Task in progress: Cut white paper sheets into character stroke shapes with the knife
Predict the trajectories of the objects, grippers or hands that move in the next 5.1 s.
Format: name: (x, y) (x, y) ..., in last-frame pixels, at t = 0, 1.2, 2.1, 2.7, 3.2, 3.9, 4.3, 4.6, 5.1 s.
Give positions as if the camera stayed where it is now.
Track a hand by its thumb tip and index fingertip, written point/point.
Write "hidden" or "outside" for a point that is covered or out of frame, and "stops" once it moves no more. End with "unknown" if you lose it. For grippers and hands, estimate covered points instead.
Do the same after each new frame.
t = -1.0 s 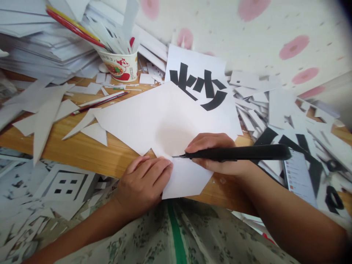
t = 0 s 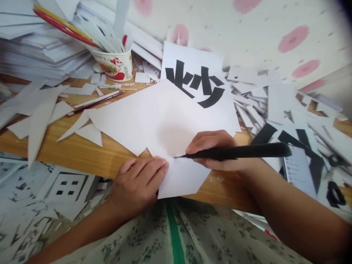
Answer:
black utility knife: (235, 153) (232, 150) (236, 151) (249, 153) (273, 150) (222, 208) (218, 206) (211, 205) (227, 203)
right hand: (198, 163)/(189, 156) (193, 161)/(186, 155) (201, 163)/(191, 156) (209, 164)/(201, 159) (218, 159)/(211, 151) (184, 171)/(183, 164) (183, 171)/(181, 164) (182, 174)/(178, 167) (191, 173)/(185, 165)

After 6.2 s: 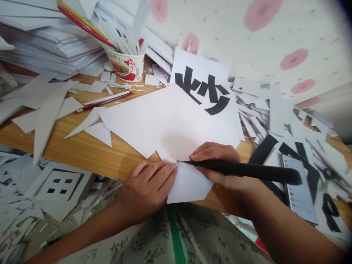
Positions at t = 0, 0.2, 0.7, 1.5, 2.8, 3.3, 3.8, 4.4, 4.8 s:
black utility knife: (243, 170) (244, 172) (252, 168) (305, 224) (285, 187) (291, 218) (253, 208) (245, 207) (245, 214)
large white notched paper sheet: (172, 132) (172, 132) (172, 132) (177, 133) (152, 154) (147, 144) stops
left hand: (163, 179)/(177, 170) (162, 179)/(177, 170) (163, 178)/(179, 171) (169, 188)/(184, 166) (202, 207)/(206, 201) (178, 190)/(194, 176) (181, 184)/(192, 172) (179, 181)/(190, 172) (179, 180)/(191, 166)
right hand: (199, 169)/(193, 163) (201, 170)/(194, 166) (208, 169)/(204, 161) (256, 192)/(261, 187) (258, 167)/(250, 166) (241, 176)/(244, 178) (222, 177)/(228, 174) (215, 177)/(218, 171) (212, 176)/(212, 171)

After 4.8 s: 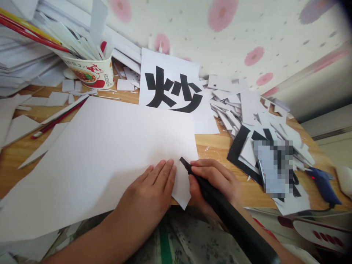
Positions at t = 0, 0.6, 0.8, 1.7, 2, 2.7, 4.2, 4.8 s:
black utility knife: (223, 208) (220, 220) (221, 226) outside outside outside (229, 176) (229, 176)
large white notched paper sheet: (114, 160) (114, 160) (114, 160) (114, 160) (114, 160) (114, 160) (142, 160) (120, 150)
left hand: (164, 187)/(176, 169) (160, 197)/(174, 165) (162, 196)/(172, 164) (160, 197)/(172, 166) (160, 197)/(171, 166) (162, 196)/(172, 165) outside (165, 247)/(159, 209)
right hand: (193, 178)/(191, 173) (195, 187)/(192, 186) (197, 191)/(195, 190) (216, 221)/(213, 224) (218, 226)/(216, 229) (221, 231)/(220, 240) outside/(171, 246) (221, 221)/(226, 221)

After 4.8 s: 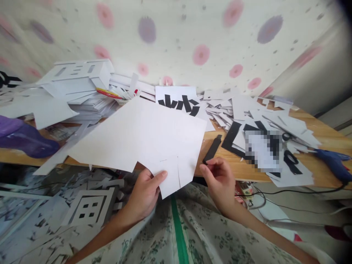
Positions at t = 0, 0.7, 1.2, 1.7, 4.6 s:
large white notched paper sheet: (147, 139) (112, 120) (121, 125) (136, 130) (134, 131)
left hand: (169, 169)/(168, 163) (167, 168)/(168, 160) (168, 165)/(168, 156) (162, 161)/(166, 153) (160, 166)/(163, 167)
right hand: (201, 166)/(206, 168) (180, 176)/(197, 144) (181, 172)/(197, 143) (184, 174)/(182, 167) unknown

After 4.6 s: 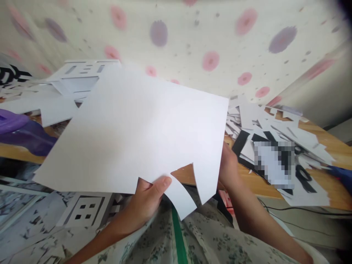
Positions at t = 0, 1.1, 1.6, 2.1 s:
black utility knife: hidden (227, 204) (205, 184) (201, 169)
large white notched paper sheet: (140, 134) (138, 119) (131, 140) (163, 139)
left hand: (169, 177)/(171, 177) (161, 147)/(166, 151) (161, 160)/(162, 192) (175, 171)/(172, 197)

